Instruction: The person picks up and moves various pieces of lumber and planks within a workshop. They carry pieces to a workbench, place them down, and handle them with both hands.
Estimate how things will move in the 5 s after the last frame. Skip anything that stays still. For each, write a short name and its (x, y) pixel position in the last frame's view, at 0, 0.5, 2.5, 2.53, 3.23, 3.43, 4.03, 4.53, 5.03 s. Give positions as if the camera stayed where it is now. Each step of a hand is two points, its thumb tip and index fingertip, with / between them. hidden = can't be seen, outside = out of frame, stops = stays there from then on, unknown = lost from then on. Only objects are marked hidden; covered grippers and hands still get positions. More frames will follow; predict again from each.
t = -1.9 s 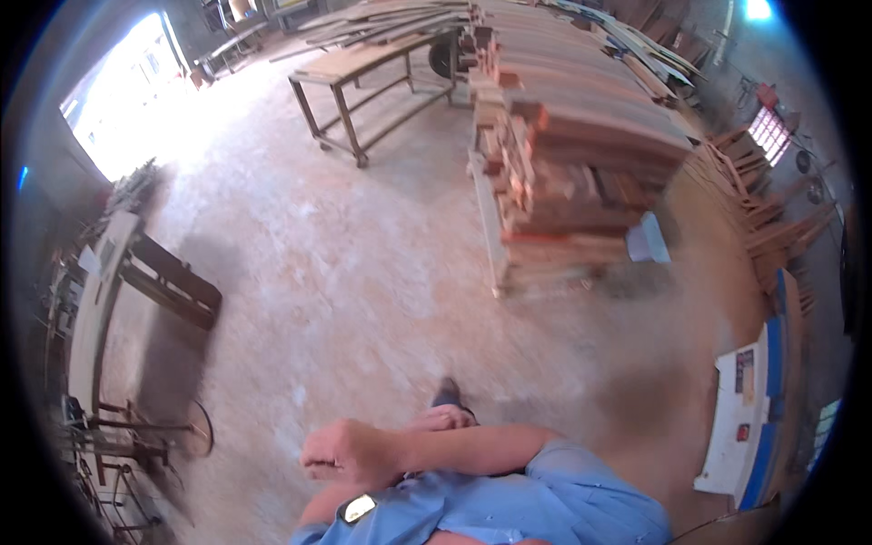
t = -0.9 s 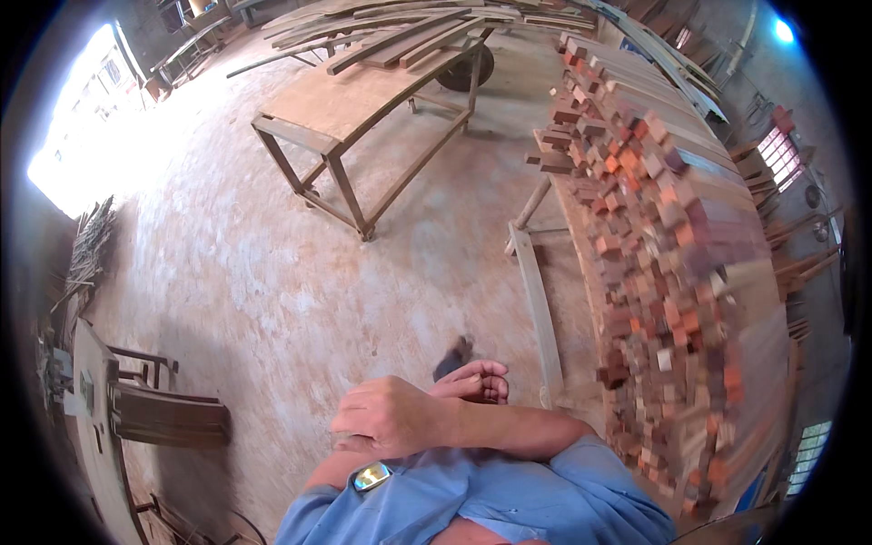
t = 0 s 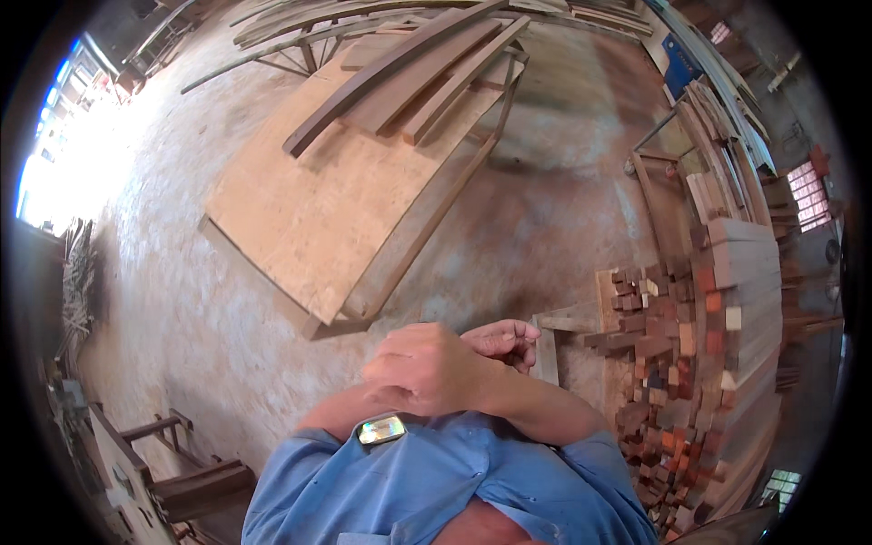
left hand: (509, 339)/(537, 335) (481, 152)/(486, 154) (611, 95)/(608, 98) (613, 95)/(610, 98) (635, 77)/(634, 80) (632, 89)/(625, 92) (581, 128)/(582, 133) (496, 73)/(489, 93) (474, 68)/(473, 87)
right hand: (374, 396)/(380, 378) (485, 88)/(488, 85) (633, 115)/(631, 123) (635, 115)/(633, 124) (666, 132)/(664, 138) (667, 137)/(664, 140) (653, 97)/(653, 100) (611, 73)/(612, 77) (560, 39)/(557, 41)

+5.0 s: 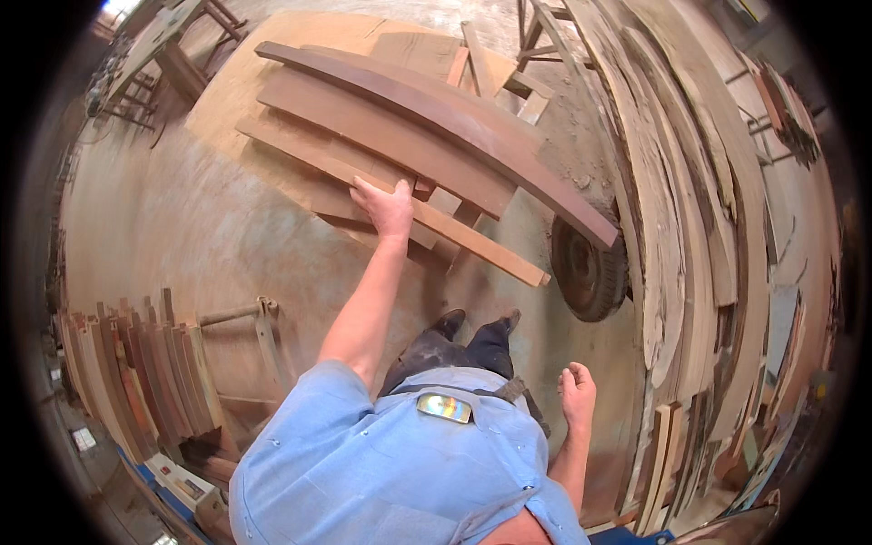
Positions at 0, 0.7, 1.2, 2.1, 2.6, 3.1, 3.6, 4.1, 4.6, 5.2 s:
long dark curved plank: (450, 120) (450, 120) (452, 123) (440, 136) (445, 137) (450, 142) (444, 143) (447, 133) (481, 153) (481, 153)
left hand: (402, 182)/(353, 180) (379, 170)/(337, 172) (377, 322)/(360, 317) (393, 327)/(380, 317) (416, 318)/(404, 310) (449, 280)/(441, 276) (467, 280)/(459, 276) (445, 293)/(439, 289) (428, 298)/(425, 290) (464, 298)/(463, 298)
right hand: (566, 371)/(567, 366) (616, 244)/(622, 232) (598, 229)/(583, 229) (583, 258)/(591, 238) (579, 263)/(588, 243) (573, 269)/(584, 249) (574, 268)/(585, 248) (590, 246)/(606, 224) (591, 311)/(610, 299) (543, 414)/(546, 413)

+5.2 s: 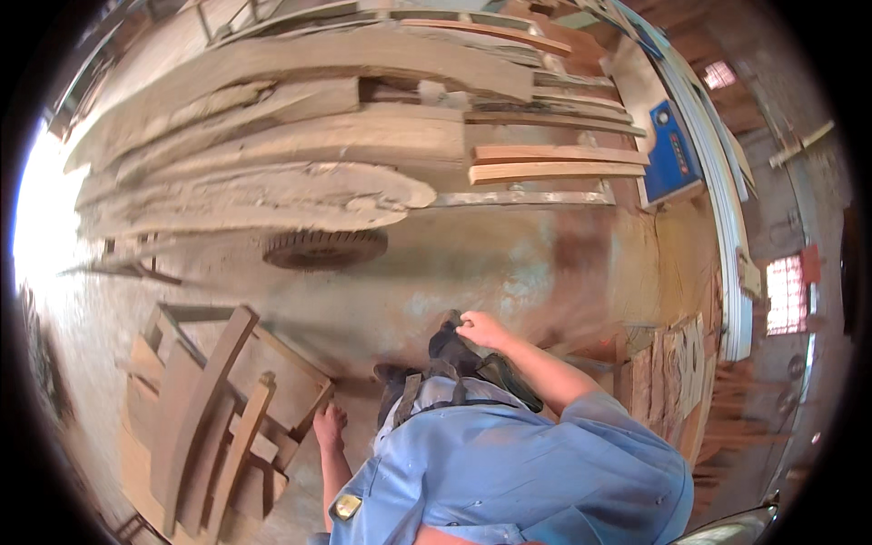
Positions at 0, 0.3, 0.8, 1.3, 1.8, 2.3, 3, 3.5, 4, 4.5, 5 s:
left hand: (334, 405)/(337, 404) (347, 419)/(348, 427) (420, 286)/(413, 283) (507, 202)/(499, 199) (562, 158)/(549, 154) (607, 139)/(598, 134) (655, 149)/(647, 147) (639, 121)/(630, 122) (626, 84)/(619, 85) (613, 61)/(606, 62) (595, 33)/(593, 37)
right hand: (456, 330)/(461, 319) (480, 311)/(481, 304) (539, 289)/(539, 288) (595, 249)/(594, 250) (624, 254)/(621, 256) (643, 212)/(642, 215) (669, 216)/(666, 219) (670, 175)/(669, 177) (658, 132)/(657, 134) (640, 86)/(638, 88) (634, 70)/(632, 72)

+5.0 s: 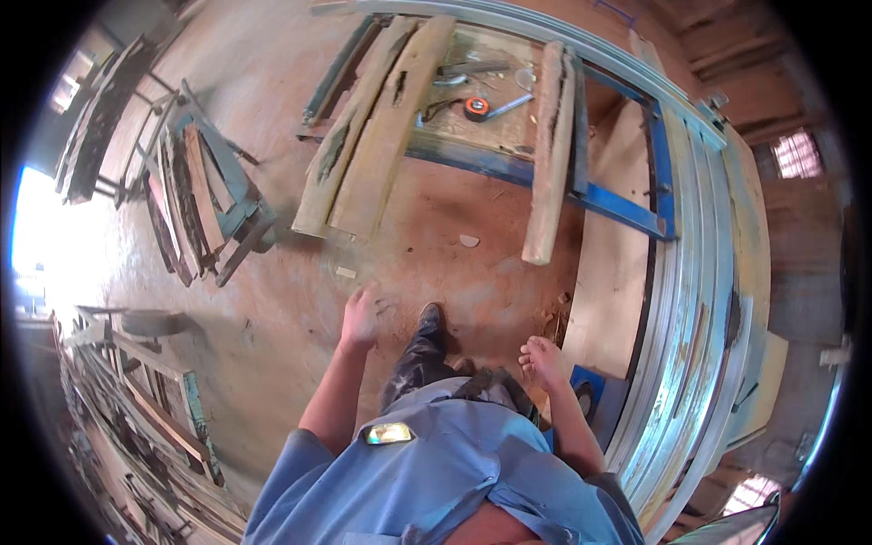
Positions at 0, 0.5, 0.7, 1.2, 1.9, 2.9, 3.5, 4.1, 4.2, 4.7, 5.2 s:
narrow rough-edged plank: (550, 147) (550, 147) (550, 147) (547, 138) (559, 177) (540, 513) outside outside outside outside outside
left hand: (373, 285)/(381, 285) (347, 239)/(366, 236) (346, 241)/(364, 239) (388, 260)/(400, 264) (537, 190)/(532, 194) (546, 472)/(546, 474) outside outside outside outside outside
right hand: (530, 340)/(526, 340) (558, 297)/(549, 302) (566, 262)/(562, 263) (541, 232)/(540, 233) (522, 331)/(562, 319) (458, 528)/(479, 534) outside outside outside outside outside

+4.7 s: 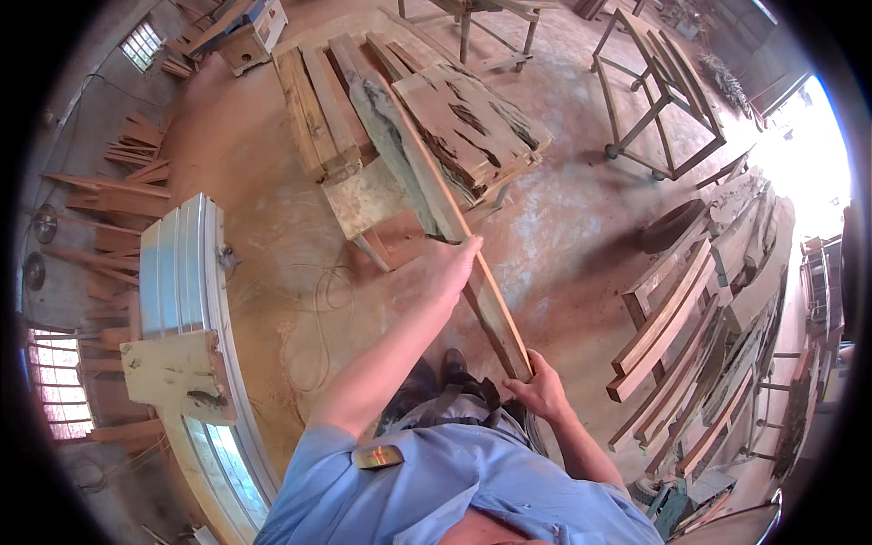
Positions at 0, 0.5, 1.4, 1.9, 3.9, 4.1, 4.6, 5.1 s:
narrow rough-edged plank: (436, 204) (425, 167) (394, 146) (388, 142) (377, 131) stops
wide wooden slab with dark cracks: (177, 375) (177, 375) (177, 375) (177, 375) (186, 364) (196, 362) (248, 333) (266, 320)
left hand: (477, 240)/(468, 235) (454, 194)/(444, 189) (397, 172)/(382, 172) (391, 167)/(369, 169) (233, 407)/(240, 394) (249, 401)/(258, 386) (227, 402)/(244, 385) (230, 372)/(238, 360)
right hand: (507, 382)/(523, 354) (490, 340)/(513, 312) (440, 279)/(450, 266) (432, 263)/(440, 251) (215, 333)/(225, 339) (224, 323)/(236, 329) (304, 256)/(309, 268) (328, 253)/(334, 259)

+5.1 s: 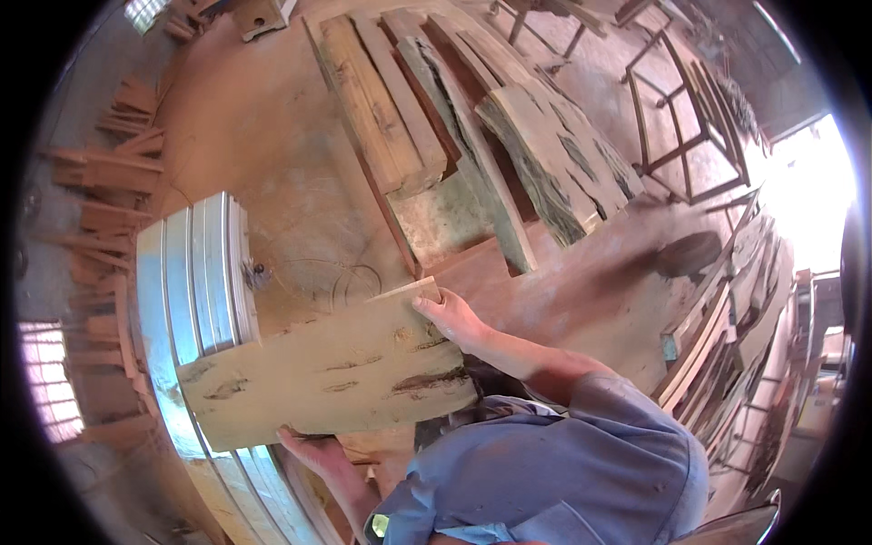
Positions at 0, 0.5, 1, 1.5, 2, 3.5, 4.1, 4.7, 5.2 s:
wide wooden slab with dark cracks: (327, 371) (414, 253) (445, 158) (433, 123) (450, 130) hidden hidden hidden hidden
left hand: (279, 429)/(282, 408) (312, 299)/(320, 285) (381, 146)/(388, 147) (377, 104)/(384, 114) (376, 103)/(353, 132) (583, 421)/(588, 414) (613, 516)/(616, 514) outside outside
right hand: (416, 296)/(411, 295) (538, 249)/(527, 247) (557, 260)/(547, 257) (513, 221)/(498, 222) (510, 214)/(509, 235) (562, 465)/(562, 456) (513, 540)/(504, 535) outside outside

